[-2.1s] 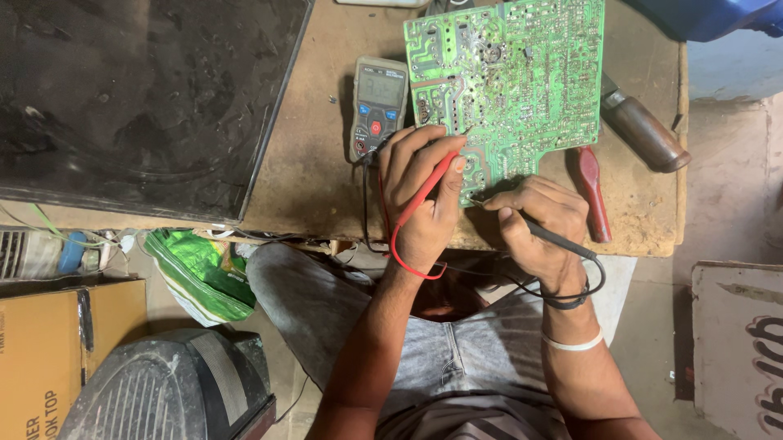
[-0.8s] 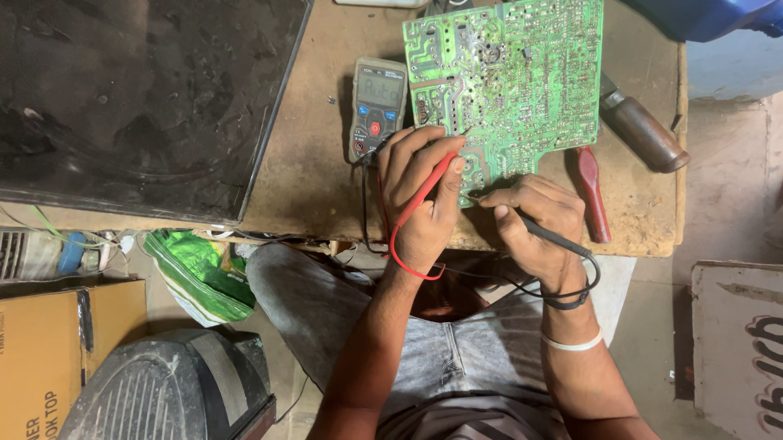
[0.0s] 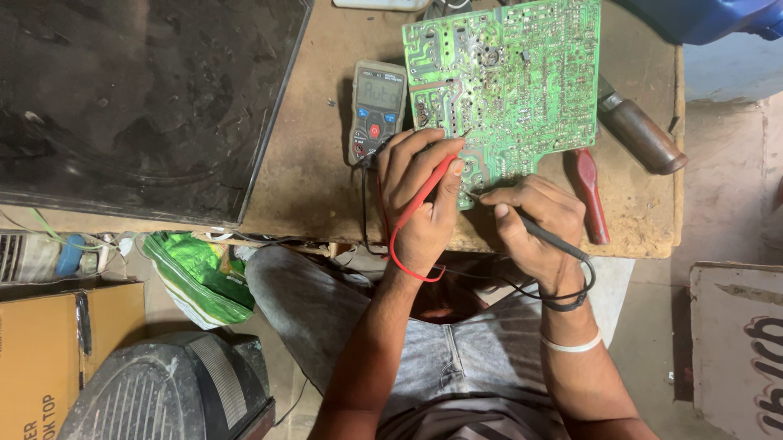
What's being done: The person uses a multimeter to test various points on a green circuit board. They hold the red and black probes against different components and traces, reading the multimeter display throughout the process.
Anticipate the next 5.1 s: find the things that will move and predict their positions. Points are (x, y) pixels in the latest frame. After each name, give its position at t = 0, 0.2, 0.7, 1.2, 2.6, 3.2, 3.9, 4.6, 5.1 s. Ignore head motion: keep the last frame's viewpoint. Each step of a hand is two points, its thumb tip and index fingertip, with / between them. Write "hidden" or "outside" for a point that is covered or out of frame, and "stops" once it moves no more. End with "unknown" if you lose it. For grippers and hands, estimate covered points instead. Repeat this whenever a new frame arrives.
right hand: (496, 203)/(493, 197) (498, 194)/(502, 183) (489, 204)/(499, 203) (483, 209)/(491, 207) (481, 211)/(488, 207) (483, 210)/(490, 207) (486, 208)/(492, 205) stops

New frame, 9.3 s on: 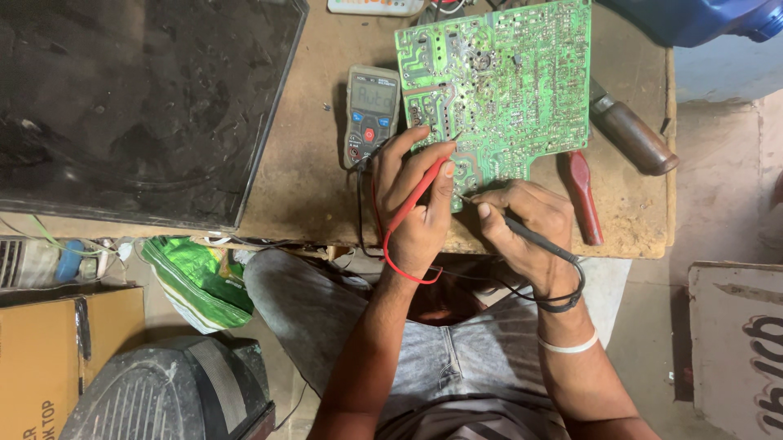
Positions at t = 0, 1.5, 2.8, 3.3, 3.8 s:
black multimeter probe: (524, 232) (520, 232) (538, 226) stops
right hand: (479, 205)/(483, 201) (481, 203)/(483, 197) (500, 193)/(504, 193) stops

